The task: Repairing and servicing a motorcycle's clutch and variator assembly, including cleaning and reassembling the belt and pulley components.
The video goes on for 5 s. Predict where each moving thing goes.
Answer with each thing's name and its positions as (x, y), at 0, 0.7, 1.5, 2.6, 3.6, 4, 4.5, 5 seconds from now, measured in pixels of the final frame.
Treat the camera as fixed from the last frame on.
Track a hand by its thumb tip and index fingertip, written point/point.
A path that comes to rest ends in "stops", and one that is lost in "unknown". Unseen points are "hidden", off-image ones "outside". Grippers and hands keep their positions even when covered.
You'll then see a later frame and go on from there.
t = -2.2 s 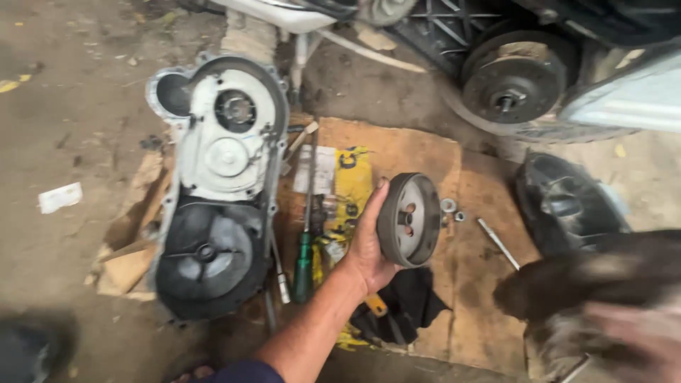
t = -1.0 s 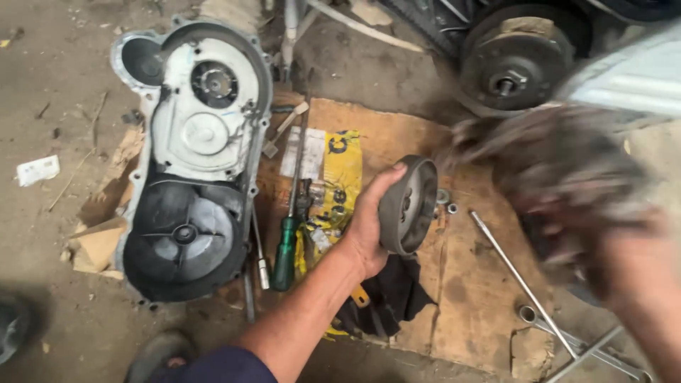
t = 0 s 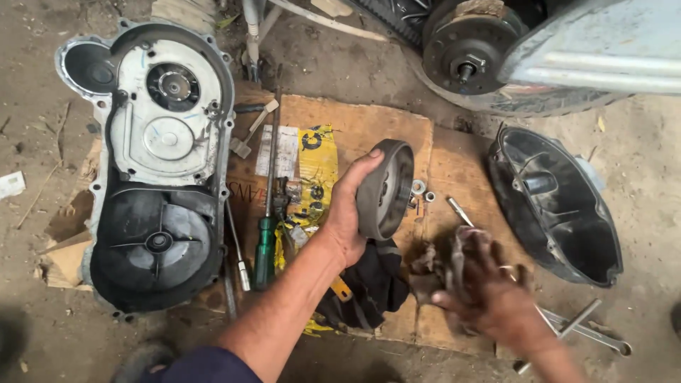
round metal clutch bell: (386, 189) (415, 199) (437, 225) (401, 201) (351, 219) (432, 222) (435, 220) (444, 213)
stained red and white rag: (452, 271) (425, 249) (518, 204) (571, 264) (541, 282) stops
flat yellow scraper blade: (343, 289) (343, 289) (343, 289) (343, 289) (407, 288) (495, 277) (507, 287) (452, 273)
left hand: (376, 154)/(399, 165) (424, 182)/(433, 198) (440, 193)/(452, 212) (402, 194)/(410, 164) (325, 198)/(368, 185) (449, 207)/(451, 198) (451, 227)/(452, 189) (471, 216)/(465, 195)
right hand: (445, 289)/(463, 245) (431, 258)/(422, 243) (490, 227)/(503, 198) (565, 281)/(556, 275) (428, 306)/(421, 292) (510, 285)/(511, 276) (477, 277)/(473, 263) (443, 256)/(440, 237)

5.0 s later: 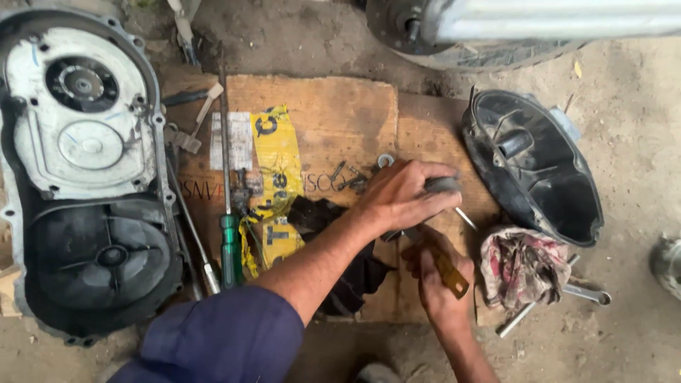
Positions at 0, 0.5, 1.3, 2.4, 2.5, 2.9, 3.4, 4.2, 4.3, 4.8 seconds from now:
round metal clutch bell: (431, 197) (438, 197) (432, 199) (469, 191) (454, 197) (422, 194) (426, 201) (449, 176) (438, 183) (454, 200)
flat yellow scraper blade: (442, 264) (466, 260) (456, 253) (488, 226) (487, 241) (478, 244) (470, 251) (478, 238) (472, 253) (489, 252)
left hand: (460, 201)/(452, 175) (463, 202)/(455, 176) (459, 200)/(451, 175) (461, 233)/(447, 172) (467, 231)/(445, 167) (433, 165)/(422, 169) (445, 178)/(426, 170) (437, 201)/(427, 171) (431, 192)/(424, 171) (412, 215)/(431, 168)
right hand: (431, 244)/(427, 222) (437, 259)/(425, 247) (431, 231)/(440, 218) (454, 215)/(454, 210) (453, 218)/(445, 215) (438, 224)/(433, 212) (429, 227)/(429, 217) (446, 219)/(449, 203) (444, 220)/(444, 205) (444, 237)/(443, 227)

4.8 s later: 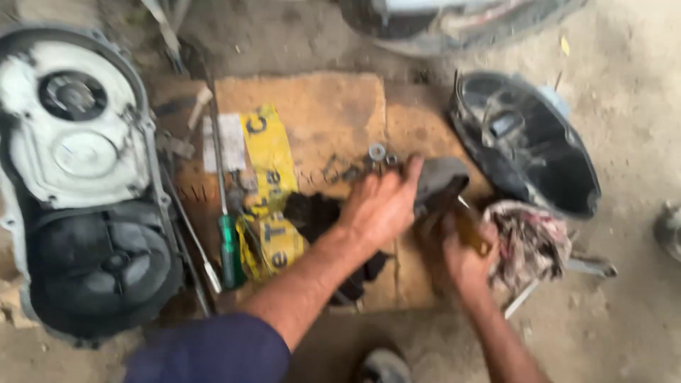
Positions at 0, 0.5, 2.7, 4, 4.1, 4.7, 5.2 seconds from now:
round metal clutch bell: (438, 183) (432, 187) (442, 204) (449, 207) (432, 194) (444, 190) (433, 205)
flat yellow scraper blade: (471, 231) (463, 236) (449, 266) (472, 237) (438, 245) (458, 249) (457, 254)
left hand: (398, 201)/(414, 153) (398, 193)/(413, 154) (406, 173)/(421, 134) (406, 214)/(401, 176) (396, 212)/(405, 165) (409, 195)/(426, 155) (407, 204)/(441, 163)
right hand: (433, 222)/(432, 212) (435, 189)/(417, 171) (447, 240)/(446, 221) (440, 234)/(440, 221) (454, 221)/(448, 226) (440, 197)/(443, 191) (417, 229)/(420, 218)

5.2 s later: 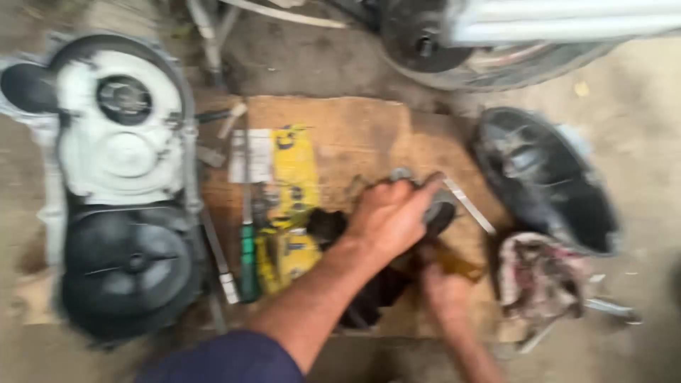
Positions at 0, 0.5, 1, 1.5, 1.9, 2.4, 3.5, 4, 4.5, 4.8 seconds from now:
round metal clutch bell: (434, 211) (435, 224) (461, 219) (429, 202) (432, 215) (423, 207) (424, 217) (420, 200) (421, 214) (422, 223)
flat yellow scraper blade: (454, 264) (462, 275) (470, 281) (448, 258) (434, 285) (455, 253) (419, 297) (422, 296) stops
left hand: (409, 210)/(442, 172) (420, 246)/(430, 200) (429, 205)/(437, 176) (389, 210)/(404, 167) (403, 209)/(416, 171) (390, 208)/(403, 165) (417, 207)/(418, 207) (430, 193)/(428, 191) (430, 220)/(433, 218) (411, 214)/(426, 190)
right hand: (416, 238)/(419, 228) (423, 243)/(432, 237) (449, 232)/(453, 230) (418, 244)/(413, 232) (412, 250)/(415, 239) (432, 241)/(432, 228) (413, 277)/(428, 266) (466, 237)/(469, 246) (449, 266)/(460, 260) (409, 278)/(426, 270)

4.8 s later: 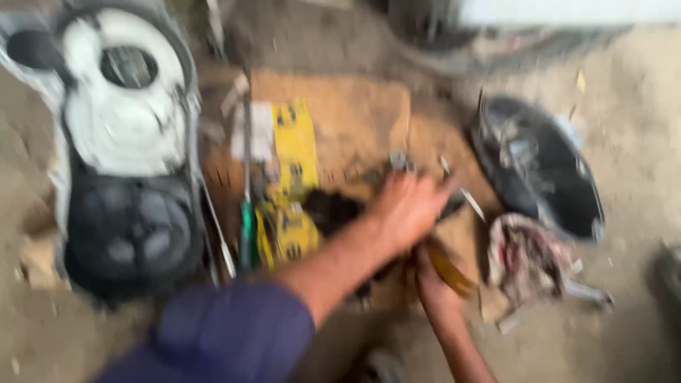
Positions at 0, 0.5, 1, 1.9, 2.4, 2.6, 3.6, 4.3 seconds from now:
round metal clutch bell: (447, 202) (382, 239) (391, 234) (408, 35) (441, 99) (424, 108) (385, 3) outside
flat yellow scraper blade: (449, 270) (446, 256) stops
left hand: (436, 194)/(452, 170) (358, 181)/(366, 180) (303, 235)/(331, 233) outside/(410, 40) outside/(403, 7) outside/(396, 14) outside/(331, 15) outside
right hand: (433, 256)/(450, 249) (503, 266)/(548, 215) (380, 265)/(419, 195) (343, 9)/(455, 37) (415, 70)/(488, 114) (385, 77)/(472, 125) (328, 0)/(464, 23) outside/(459, 13)

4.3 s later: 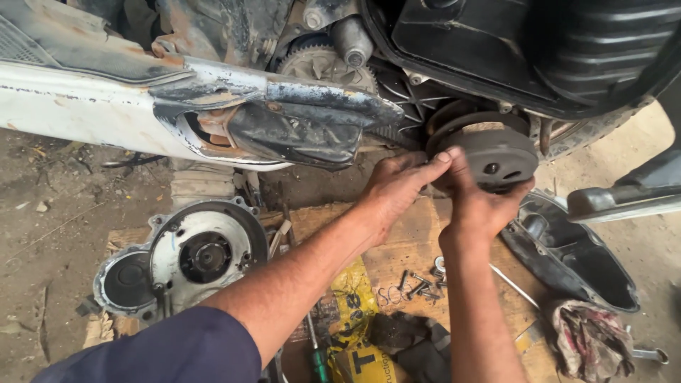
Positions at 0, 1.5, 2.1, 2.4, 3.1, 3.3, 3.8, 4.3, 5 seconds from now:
round metal clutch bell: (487, 160) (502, 163) (500, 160) (497, 163) (497, 160) (498, 160) (499, 160) (499, 158) (499, 165)
round steel washer: (441, 263) (480, 228) (490, 186) (488, 187) (493, 186) stops
small steel nut: (471, 272) (471, 272) (471, 272) (471, 272) (472, 262) (502, 207) (501, 190) (499, 188) (491, 189)
left hand: (446, 160)/(444, 163) (468, 179)/(446, 146) (474, 193)/(441, 146) (474, 193)/(436, 154) (486, 191)/(438, 148) (484, 191)/(435, 147) (483, 189)/(440, 154) (478, 186)/(440, 168) (500, 154)/(449, 183)
right hand: (448, 155)/(537, 165) (485, 234)/(491, 237) (494, 189)/(506, 185) (491, 192)/(498, 191) (471, 258)/(473, 246) (491, 212)/(509, 197) (496, 193)/(518, 186) (490, 187)/(499, 186) (501, 182)/(474, 193)

